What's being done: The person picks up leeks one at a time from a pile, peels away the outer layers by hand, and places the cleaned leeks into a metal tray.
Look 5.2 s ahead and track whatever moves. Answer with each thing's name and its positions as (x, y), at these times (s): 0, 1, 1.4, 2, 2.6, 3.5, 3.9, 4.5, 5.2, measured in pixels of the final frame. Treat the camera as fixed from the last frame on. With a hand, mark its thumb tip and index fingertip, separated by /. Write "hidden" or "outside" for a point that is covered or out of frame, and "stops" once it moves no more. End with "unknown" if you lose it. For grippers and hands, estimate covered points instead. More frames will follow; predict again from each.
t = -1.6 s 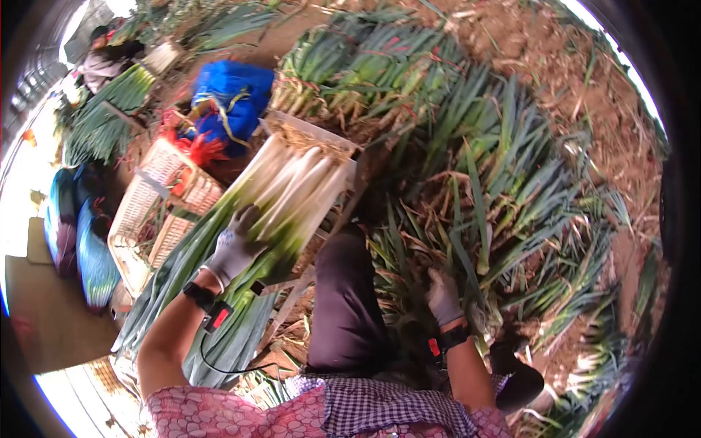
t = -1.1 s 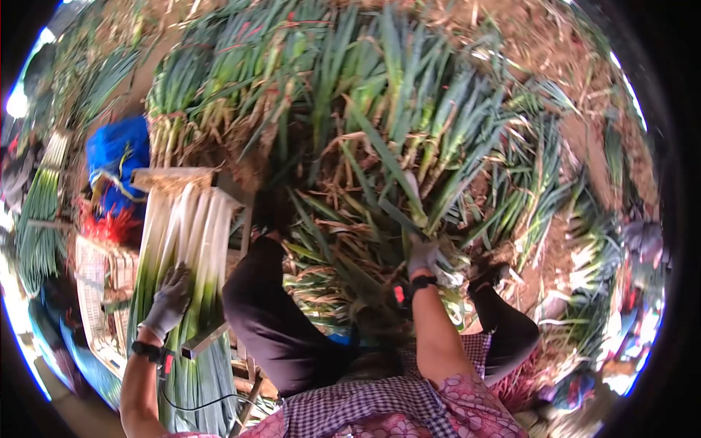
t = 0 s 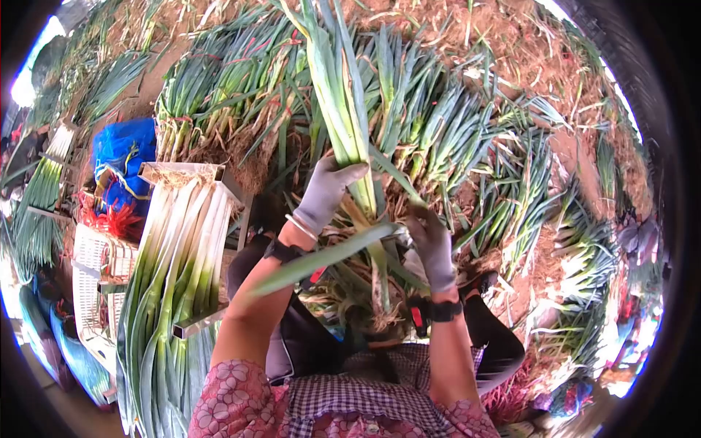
slender leek: (355, 175) (327, 174) (292, 156) (306, 168) (308, 171) (301, 182) (269, 173) (283, 168) (279, 160)
left hand: (363, 165)/(369, 155) (326, 159)/(326, 145) (287, 140)/(289, 133) (314, 152)/(335, 141) (326, 169)/(336, 155) (303, 168)/(329, 156) (261, 147)/(276, 134) (283, 135)/(301, 138) (280, 139)/(287, 148)
right hand: (408, 217)/(408, 217) (331, 200)/(334, 185) (388, 278)/(392, 274) (335, 219)/(341, 213) (331, 223)/(337, 225) (348, 224)/(341, 227) (432, 261)/(432, 253) (349, 268)/(354, 266) (434, 340)/(432, 329)

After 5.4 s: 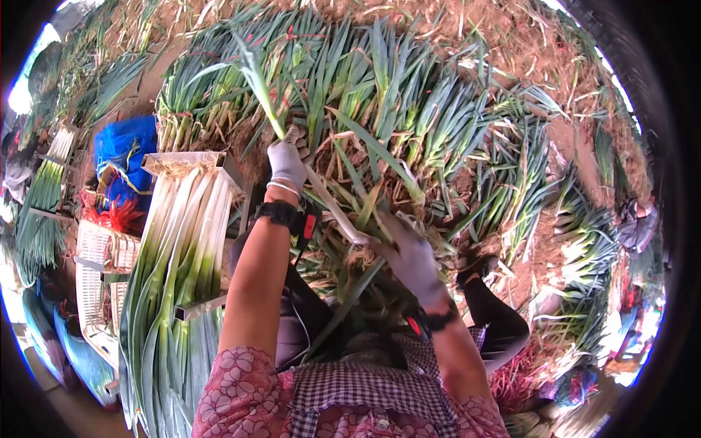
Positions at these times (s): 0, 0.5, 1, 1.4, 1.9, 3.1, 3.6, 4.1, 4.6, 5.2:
slender leek: (290, 151) (316, 156) (315, 150) (313, 157) (299, 156) (479, 175) (608, 351) hidden hidden hidden
long loose green leaf: (378, 151) (378, 151) (378, 151) (378, 151) (378, 151) (378, 151) (378, 151) (378, 151) (367, 139) hidden
heap of leek peelings: (350, 274) (350, 274) (350, 274) (350, 274) (350, 274) (350, 274) (350, 274) (350, 274) (385, 177) (365, 237)
left hand: (294, 124)/(302, 132) (322, 130)/(328, 138) (321, 121)/(332, 130) (314, 127)/(319, 135) (297, 134)/(300, 140) (479, 139)/(479, 144) (472, 300)/(483, 284) (361, 271)/(370, 264) (367, 168)/(370, 148) (377, 255)/(370, 230)
right hand: (383, 245)/(390, 219) (372, 253)/(375, 250) (370, 246)/(366, 249) (370, 256)/(365, 260) (360, 215)/(363, 192) (487, 257)/(501, 235) (582, 353)/(590, 356) (396, 251)/(405, 229) (394, 176)/(401, 155) (407, 199)/(406, 196)

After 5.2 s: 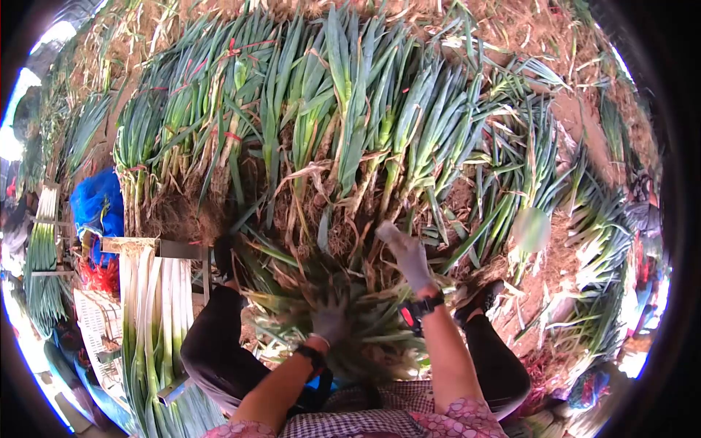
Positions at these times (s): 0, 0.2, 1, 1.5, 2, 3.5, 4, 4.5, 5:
thick leek with fanned leaves: (398, 159) (399, 153) (423, 264) (245, 287) (219, 245) (229, 257) (173, 237) (176, 245) (209, 267)
heap of leek peelings: (334, 301) (333, 301) (362, 300) stops
left hand: (354, 311)/(345, 284) (357, 316)/(348, 290) (338, 241)/(338, 228) (212, 259)/(243, 238) (205, 241)/(220, 229) (227, 266)/(231, 235) (163, 241)/(161, 225) (152, 256)/(154, 232) (243, 228)/(248, 230)
right hand: (383, 249)/(384, 240) (380, 223)/(395, 219) (372, 335)/(377, 328) (292, 334)/(303, 309) (325, 348)/(325, 342) (261, 315)/(257, 294) (306, 338)/(307, 318) (296, 346)/(297, 334) (289, 385)/(295, 375)

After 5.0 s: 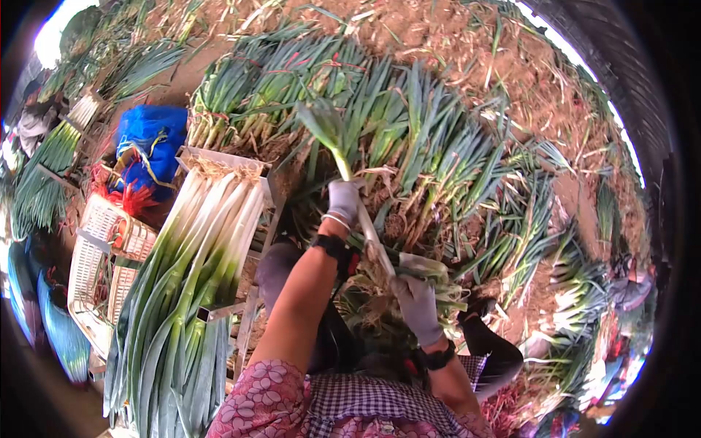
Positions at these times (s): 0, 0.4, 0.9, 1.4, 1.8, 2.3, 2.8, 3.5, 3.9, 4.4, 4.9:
thick leek with fanned leaves: (350, 184) (357, 172) (362, 208) (357, 148) (363, 162) (380, 174) (379, 180) (359, 175) (351, 167) (352, 171) (356, 174)
long leek with narrow leaves: hidden hidden hidden (476, 180) (456, 164) (468, 160) (441, 188) (390, 168) (365, 172) (363, 171) (368, 168)
left hand: (363, 176)/(364, 179) (372, 163)/(369, 166) (366, 202)/(367, 205) (382, 156)/(376, 150) (378, 158)/(374, 162) (400, 174)/(398, 176) (400, 180)/(398, 177) (384, 184)/(383, 173) (378, 174)/(370, 171) (374, 173)/(374, 173) (383, 177)/(381, 176)
right hand: (397, 279)/(395, 278) (400, 276)/(409, 251) (411, 311)/(410, 293) (440, 257)/(437, 253) (418, 218)/(421, 218) (431, 209)/(422, 209) (404, 285)/(409, 272) (380, 208)/(384, 203) (383, 229)/(386, 223) (380, 238)/(380, 231) (383, 211)/(372, 214)

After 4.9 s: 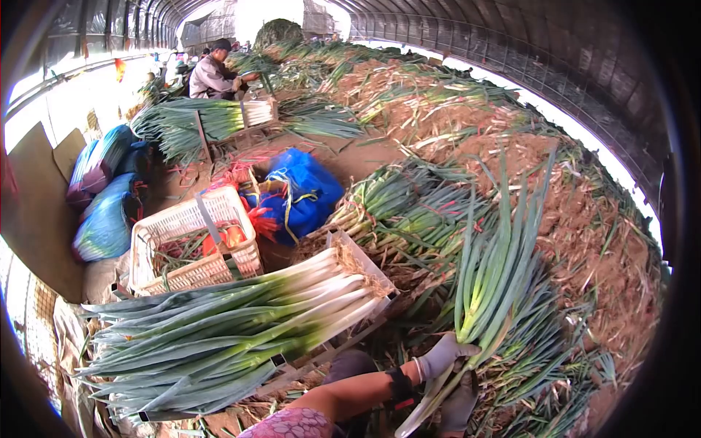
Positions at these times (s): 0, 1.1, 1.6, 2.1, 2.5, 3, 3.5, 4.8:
thick leek with fanned leaves: (462, 337) (449, 322) (453, 326) (463, 331) (460, 328) (445, 318) (456, 327) (460, 340)
long leek with narrow leaves: (486, 342) (464, 331) (469, 328) (473, 333) (475, 331) (467, 325) (481, 335) (487, 348)
left hand: (479, 348)/(477, 347) (466, 333)/(464, 333) (468, 338)/(467, 333) (470, 343)/(472, 332) (474, 343)/(474, 334) (465, 327)/(466, 325) (479, 332)/(480, 331) (479, 348)/(481, 344)
right hand: (464, 372)/(454, 370) (448, 395)/(458, 381) (441, 374)/(452, 366) (445, 394)/(449, 386) (455, 377)/(457, 367) (489, 377)/(485, 375) (470, 361)/(470, 355) (472, 370)/(473, 367)

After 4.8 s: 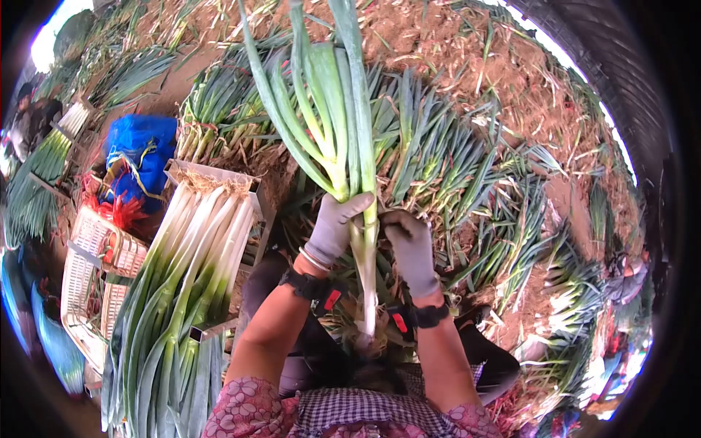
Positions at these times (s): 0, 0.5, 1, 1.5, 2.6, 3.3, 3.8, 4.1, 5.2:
thick leek with fanned leaves: (343, 197) (345, 199) (340, 195) (331, 190) (341, 194) (345, 186) (323, 177) (314, 176) (331, 200)
long leek with narrow leaves: (369, 197) (372, 198) (363, 204) (359, 188) (369, 197) (370, 193) (349, 174) (341, 172) (346, 199)
left hand: (371, 195)/(374, 188) (376, 202)/(374, 192) (369, 198)/(373, 185) (361, 187)/(361, 183) (362, 188)/(365, 185) (371, 192)/(377, 187) (350, 173)/(355, 168) (343, 166)/(345, 168) (352, 190)/(352, 189)
right hand: (384, 221)/(385, 216) (385, 227)/(381, 231) (376, 247)/(373, 242) (410, 252)/(417, 241) (421, 273)/(422, 267) (383, 313)/(378, 305) (364, 277)/(370, 261) (368, 276)/(378, 259) (395, 267)/(412, 234)

